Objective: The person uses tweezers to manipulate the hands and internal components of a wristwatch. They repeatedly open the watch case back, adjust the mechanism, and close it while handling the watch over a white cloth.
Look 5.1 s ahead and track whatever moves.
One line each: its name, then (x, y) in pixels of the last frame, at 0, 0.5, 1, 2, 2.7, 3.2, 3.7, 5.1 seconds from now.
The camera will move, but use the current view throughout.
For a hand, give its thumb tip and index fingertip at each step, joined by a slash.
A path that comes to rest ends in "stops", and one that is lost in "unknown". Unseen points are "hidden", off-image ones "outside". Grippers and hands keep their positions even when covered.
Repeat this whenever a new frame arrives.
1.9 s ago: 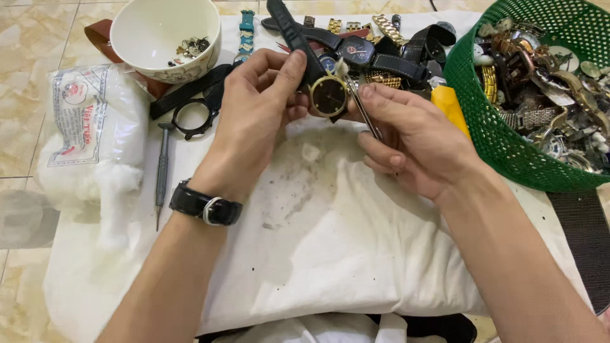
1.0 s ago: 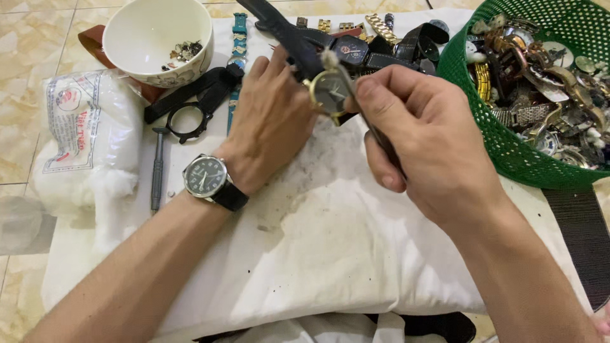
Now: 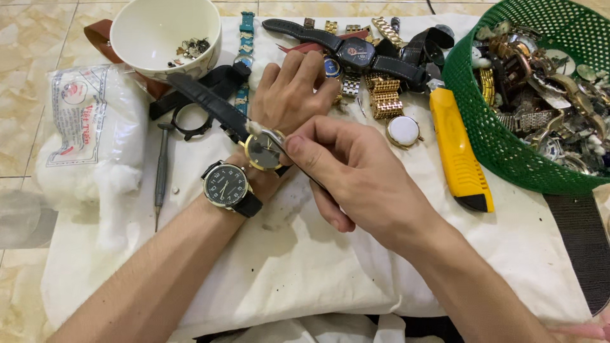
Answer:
gold-rimmed watch with black leather strap: (265, 150) (272, 148) (276, 146) (274, 147) (274, 146) (308, 109) (298, 88) (334, 69)
metal tweezers with cotton tip: (294, 157) (294, 158) (299, 155) (298, 156) (297, 155) (345, 137) (345, 122) (347, 153)
left hand: (313, 77)/(321, 90) (307, 73)/(320, 91) (318, 80)/(323, 90) (314, 79)/(321, 92) (317, 84)/(322, 89) (308, 80)/(311, 78) (287, 58)/(295, 60) (305, 72)/(321, 78)
right hand: (287, 141)/(294, 170) (291, 148)/(297, 168) (297, 143)/(301, 165) (294, 146)/(301, 168) (293, 144)/(300, 167) (336, 112)/(329, 134) (343, 111)/(343, 130) (354, 63)/(352, 71)

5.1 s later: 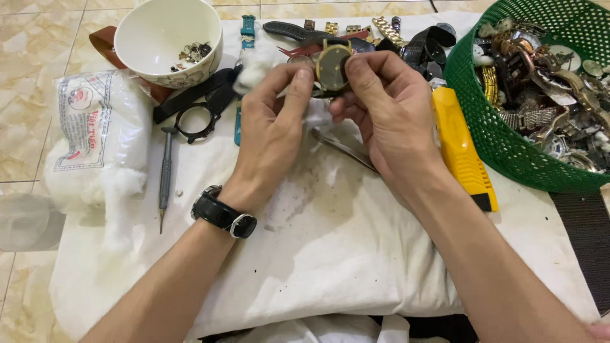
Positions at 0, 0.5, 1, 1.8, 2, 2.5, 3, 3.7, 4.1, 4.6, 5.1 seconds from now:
gold-rimmed watch with black leather strap: (334, 69) (322, 65) (316, 90) (304, 87) (300, 95) stops
left hand: (305, 73)/(321, 78) (311, 77)/(319, 59) (287, 66)/(293, 62) (314, 115)/(318, 83) (311, 101)/(317, 88) (311, 97)/(318, 83) (307, 96)/(318, 94) (307, 95)/(320, 74) (313, 100)/(319, 77) (307, 97)/(315, 87) (312, 99)/(318, 84)
right hand: (353, 63)/(352, 70) (338, 79)/(346, 82) (326, 94)/(326, 80) (314, 104)/(324, 84) (310, 114)/(318, 91) (309, 119)/(312, 95) (310, 119)/(310, 98) (309, 118)/(309, 100) (311, 119)/(310, 100) (315, 115)/(313, 98) (314, 114)/(314, 99)

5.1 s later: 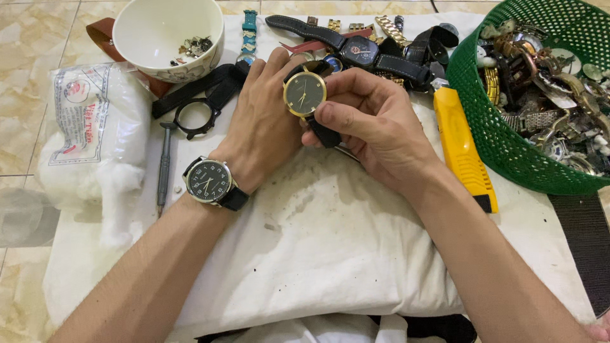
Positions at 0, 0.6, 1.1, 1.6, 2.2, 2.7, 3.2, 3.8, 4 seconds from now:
gold-rimmed watch with black leather strap: (305, 93) (305, 94) (305, 94) (305, 95) (309, 90) (323, 71) (334, 71) (338, 77) (339, 78)
left hand: (315, 97)/(322, 81) (310, 98)/(318, 85) (308, 99)/(317, 87) (311, 97)/(319, 82) (313, 100)/(320, 82) (319, 91)/(309, 88) (345, 105)/(333, 45) (345, 101)/(345, 44) (346, 102)/(348, 47)
right hand: (319, 111)/(318, 96) (319, 110)/(318, 97) (320, 111)/(318, 96) (319, 111)/(316, 96) (323, 107)/(323, 93) (336, 91)/(338, 74) (348, 83)/(352, 82) (347, 93)/(371, 62) (349, 95)/(371, 61)

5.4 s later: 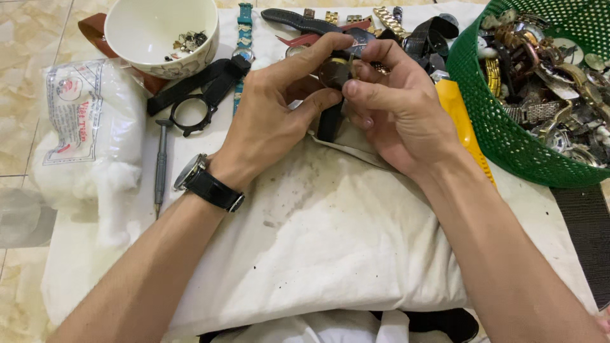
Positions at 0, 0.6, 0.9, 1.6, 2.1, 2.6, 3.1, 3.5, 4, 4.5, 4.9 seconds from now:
gold-rimmed watch with black leather strap: (336, 73) (337, 74) (339, 72) (332, 64) (333, 66) (334, 68) (333, 67) (333, 72) (331, 63) (330, 66) (312, 47)
left hand: (336, 94)/(350, 40) (336, 96)/(348, 36) (335, 96)/(349, 35) (339, 86)/(333, 27) (338, 85)/(335, 30) (342, 89)/(335, 31) (341, 89)/(334, 31) (343, 92)/(337, 36) (344, 90)/(331, 27) (344, 92)/(334, 34) (316, 61)/(313, 12)
right hand: (348, 88)/(367, 56) (347, 89)/(363, 59) (348, 88)/(363, 60) (361, 58)/(375, 53) (358, 61)/(379, 55) (358, 62)/(379, 54) (361, 59)/(379, 56) (356, 63)/(375, 60) (355, 66)/(354, 64) (352, 70)/(352, 66) (337, 81)/(333, 79)

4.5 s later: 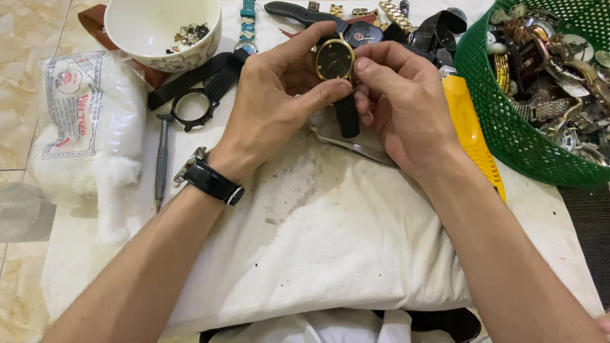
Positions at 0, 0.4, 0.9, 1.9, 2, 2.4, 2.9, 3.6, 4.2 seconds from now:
gold-rimmed watch with black leather strap: (335, 60) (317, 40) (300, 33) (273, 51) (269, 50) (285, 59) (284, 65) (302, 65) (297, 74)
metal tweezers with cotton tip: (357, 149) (357, 149) (357, 149) (353, 119) (353, 116) (367, 99) (367, 100) (359, 75) (332, 102)
left hand: (349, 87)/(339, 27) (321, 55)/(318, 4) (283, 20)/(289, 11) (254, 17)/(306, 25) (250, 16)/(303, 23) (330, 64)/(322, 39) (325, 69)/(318, 52) (285, 40)/(340, 36) (288, 37)/(319, 58)
right hand: (357, 64)/(357, 60) (342, 76)/(338, 74) (310, 107)/(327, 114) (343, 124)/(342, 122) (344, 119)/(344, 114) (352, 93)/(347, 94) (344, 100)/(346, 97) (352, 69)/(358, 85) (316, 96)/(318, 98)

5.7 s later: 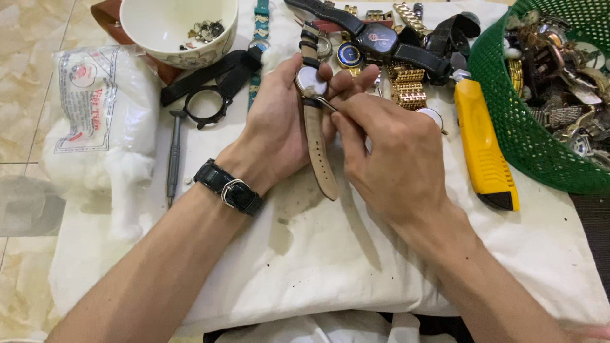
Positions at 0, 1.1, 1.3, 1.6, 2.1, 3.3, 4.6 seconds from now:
gold-rimmed watch with black leather strap: (311, 82) (321, 82) (321, 82) (327, 86) (324, 86) (315, 92) (312, 93)
metal tweezers with cotton tip: (340, 114) (380, 92) (382, 93) (385, 96) (369, 90) (349, 95) (336, 88)
left hand: (297, 51)/(322, 73) (355, 53)/(351, 80) (354, 51)/(353, 74) (316, 26)/(362, 75) (333, 48)/(337, 91) (333, 65)/(348, 80) (329, 98)/(307, 116)
right hand: (339, 114)/(331, 108) (375, 91)/(376, 100) (375, 92)/(374, 88) (374, 93)/(377, 102) (363, 83)/(360, 84) (345, 91)/(339, 93) (346, 84)/(337, 92)

